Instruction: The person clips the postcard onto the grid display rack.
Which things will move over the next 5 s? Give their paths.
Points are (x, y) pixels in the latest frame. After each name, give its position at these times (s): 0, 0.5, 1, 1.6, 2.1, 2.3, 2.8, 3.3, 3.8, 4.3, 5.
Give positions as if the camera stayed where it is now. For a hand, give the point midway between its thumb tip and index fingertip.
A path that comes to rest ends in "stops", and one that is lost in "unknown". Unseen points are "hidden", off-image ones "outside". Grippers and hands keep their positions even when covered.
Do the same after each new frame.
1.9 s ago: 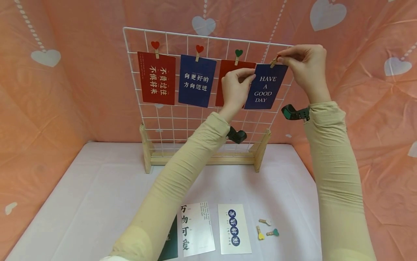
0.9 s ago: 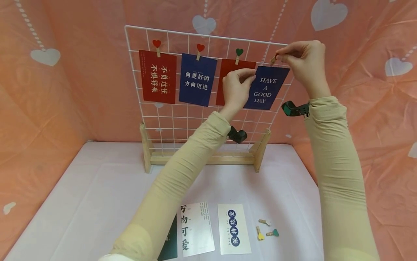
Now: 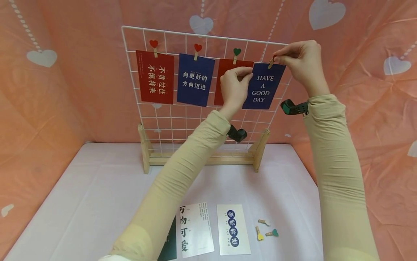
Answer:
left hand: (251, 70) (251, 70) (252, 70) (249, 72) (247, 76) (246, 78) (240, 89) (222, 117) (202, 146) (178, 161) (147, 172)
right hand: (273, 53) (272, 54) (273, 54) (275, 53) (278, 53) (279, 53) (281, 63) (278, 83) (277, 108) (278, 129) (274, 156)

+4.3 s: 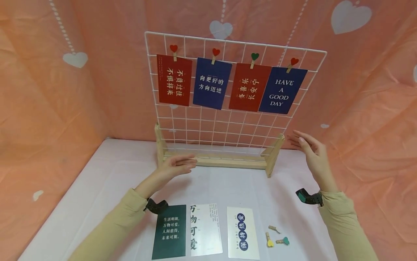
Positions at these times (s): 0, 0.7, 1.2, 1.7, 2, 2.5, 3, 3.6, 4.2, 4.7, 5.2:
dark green postcard: (170, 231) (170, 231) (170, 231) (170, 231) (170, 231) (170, 231) (170, 231) (170, 231) (170, 229) (170, 229) (170, 222)
left hand: (191, 161) (161, 171) (157, 183) (155, 190) (154, 193) (156, 199) (156, 204) (155, 209) (158, 210) (158, 209) (158, 203)
right hand: (294, 135) (289, 163) (282, 178) (281, 194) (282, 203) (283, 211) (282, 213) (279, 217) (277, 220) (276, 223) (273, 225)

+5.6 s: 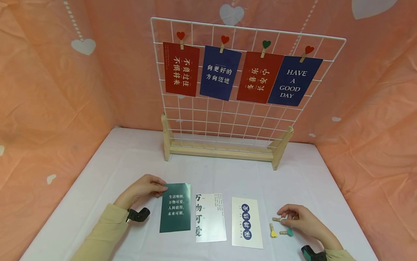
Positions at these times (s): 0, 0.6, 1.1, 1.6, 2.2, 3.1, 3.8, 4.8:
dark green postcard: (175, 207) (177, 202) (178, 199) (177, 196) (180, 186) (189, 172) (189, 166) (186, 148)
white heart clothespin: (278, 220) (279, 216) (280, 210) (278, 200) (272, 184) (248, 160) (226, 150) (209, 133)
left hand: (165, 189) (167, 184) (168, 180) (168, 177) (167, 170) (174, 156) (173, 150) (170, 134)
right hand: (277, 218) (278, 217) (278, 211) (276, 199) (268, 182) (246, 157) (224, 150) (207, 131)

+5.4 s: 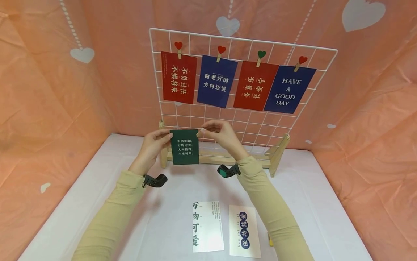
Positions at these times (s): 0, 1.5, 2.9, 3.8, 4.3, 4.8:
dark green postcard: (185, 146) (183, 132) stops
white heart clothespin: (200, 132) (190, 117) (186, 115) stops
left hand: (169, 132) (168, 119) stops
right hand: (198, 130) (189, 114) (184, 111) stops

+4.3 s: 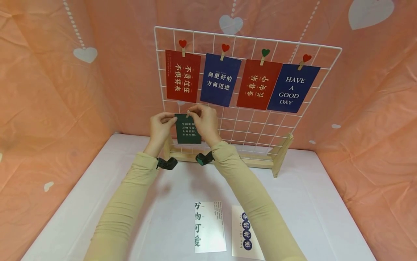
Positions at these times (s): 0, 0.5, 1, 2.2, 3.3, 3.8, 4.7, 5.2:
left hand: (174, 116) (172, 116) (171, 116) (170, 117) (169, 118) (169, 123) (181, 143) (187, 157)
right hand: (185, 110) (184, 110) (184, 111) (186, 111) (198, 112) (200, 118) (221, 134) (238, 147)

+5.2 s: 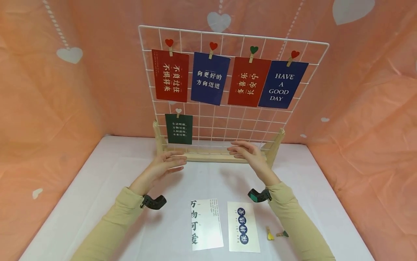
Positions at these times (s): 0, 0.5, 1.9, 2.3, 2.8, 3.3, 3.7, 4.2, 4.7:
left hand: (180, 157) (184, 174) (187, 189) (189, 190) (189, 192) (190, 196) (190, 199) stops
right hand: (230, 146) (252, 161) (281, 205) (282, 211) (280, 215) (280, 216) (279, 218) (279, 225) (279, 229)

